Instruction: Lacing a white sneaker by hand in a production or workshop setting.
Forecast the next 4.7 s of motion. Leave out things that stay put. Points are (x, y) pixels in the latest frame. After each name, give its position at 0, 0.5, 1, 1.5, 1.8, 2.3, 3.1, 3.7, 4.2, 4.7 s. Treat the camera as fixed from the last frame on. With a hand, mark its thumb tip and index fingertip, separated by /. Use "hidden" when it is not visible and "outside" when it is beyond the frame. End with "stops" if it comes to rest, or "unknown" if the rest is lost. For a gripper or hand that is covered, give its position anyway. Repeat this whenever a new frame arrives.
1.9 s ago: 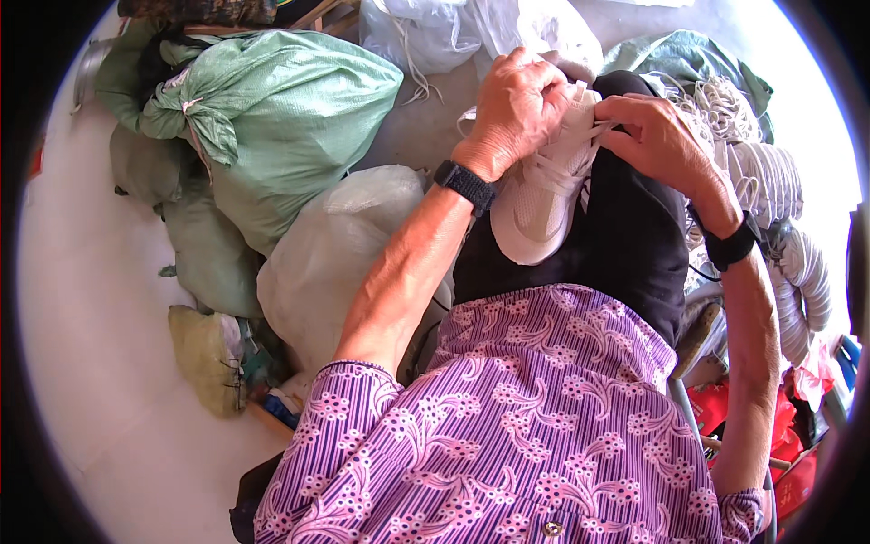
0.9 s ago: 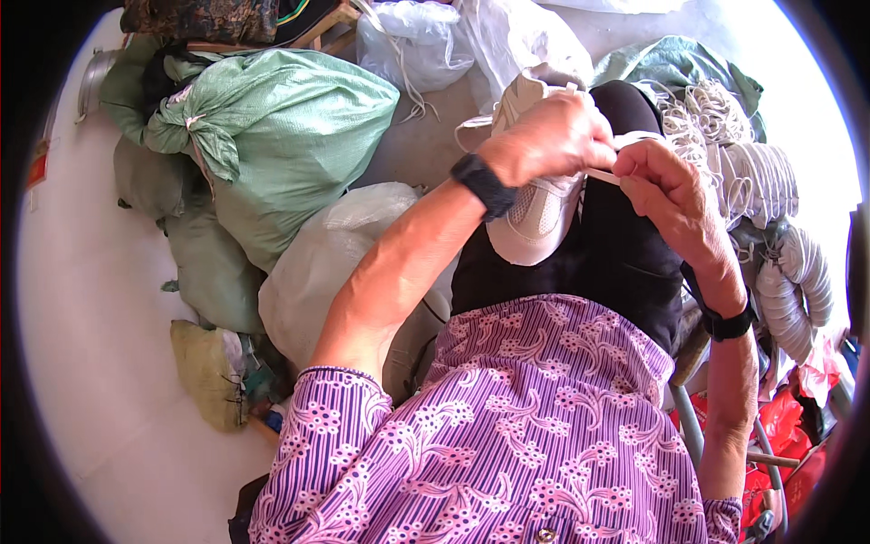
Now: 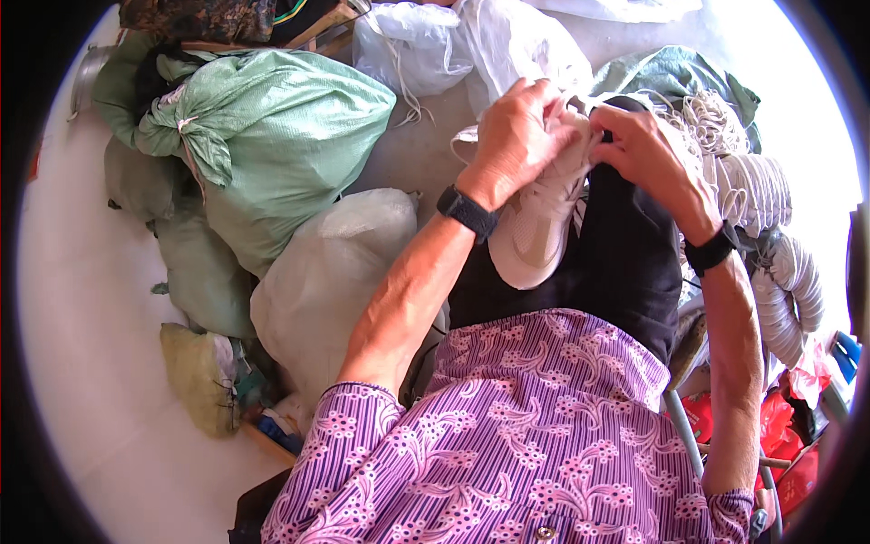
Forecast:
white sneaker: (542, 193) (537, 181) (538, 171) (538, 171) (538, 171) (538, 171) (538, 171) (539, 179) (549, 179) (540, 187)
white shoelace: (555, 188) (546, 172) (547, 162) (548, 171) (580, 171) (535, 156) (539, 173) (538, 174) (556, 177) (536, 176)
left hand: (572, 131)/(553, 108) (528, 79)/(541, 98) (448, 98)/(466, 107) (321, 99)/(329, 100) (178, 177)/(179, 176) (145, 268)/(147, 256) (390, 135)/(400, 138) (515, 159)/(510, 156) (533, 148)/(526, 149) (519, 158)/(523, 177)
right hand: (597, 153)/(596, 131) (593, 135)/(591, 112) (636, 195)/(645, 199) (763, 216)/(754, 195) (828, 331)/(832, 324) (738, 228)/(737, 215) (600, 189)/(605, 194) (590, 186)/(596, 192) (595, 185)/(600, 192) (549, 150)/(536, 142)

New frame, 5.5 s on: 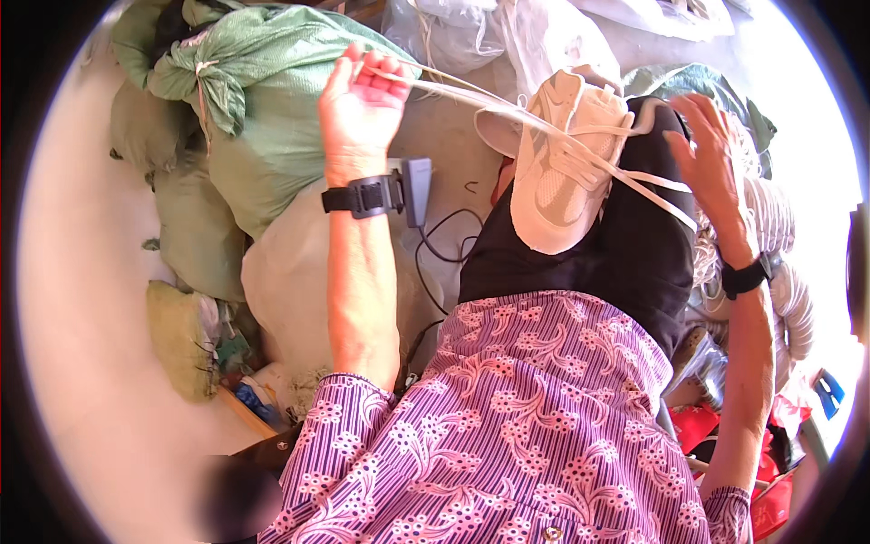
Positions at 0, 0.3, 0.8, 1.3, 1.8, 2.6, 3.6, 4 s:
white shoelace: (560, 135) (552, 127) (590, 139) (580, 148) (616, 163) (617, 150) (663, 181) (616, 160)
left hand: (342, 58)/(359, 48) (363, 45)/(380, 40) (494, 90)/(514, 97) (524, 108)/(532, 113) (614, 151)/(610, 160) (609, 153)/(603, 160) (628, 176)/(621, 184) (606, 107)/(600, 115)
right hand: (681, 130)/(677, 105) (599, 133)/(601, 126) (782, 208)/(784, 206) (792, 238)/(796, 237) (640, 183)/(641, 179) (624, 170)/(624, 168) unknown

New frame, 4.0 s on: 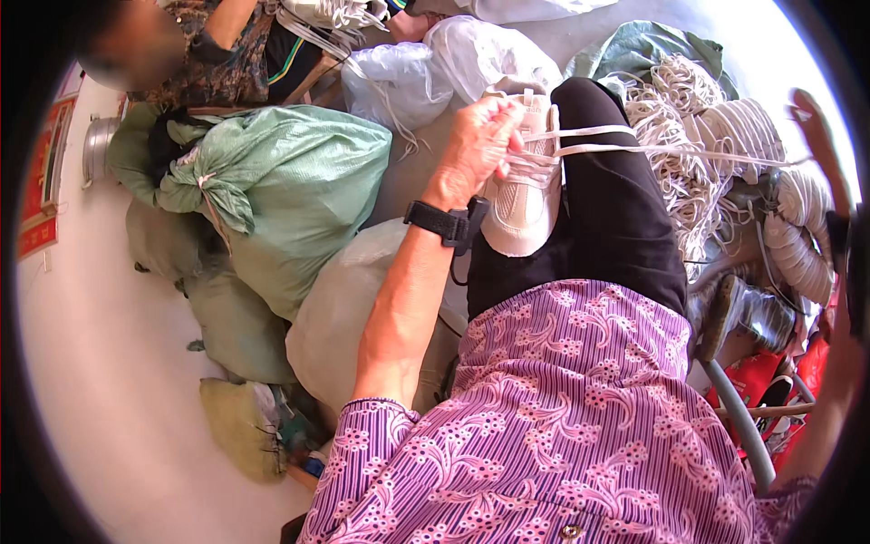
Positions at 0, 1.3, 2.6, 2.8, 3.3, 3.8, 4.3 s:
white shoelace: (563, 150) (527, 147) (504, 162) (501, 165) (502, 161) (512, 160) (512, 160)
left hand: (523, 109)/(525, 118) (433, 111)/(446, 117) (204, 267)/(211, 256) (225, 245)/(231, 232) (389, 145)/(400, 141) (479, 145)/(478, 148) (487, 138)/(487, 146)
right hand: (799, 115)/(796, 103) (682, 144)/(672, 141) (594, 145)/(594, 141) (578, 156)/(586, 156) (562, 151)/(569, 150) stops

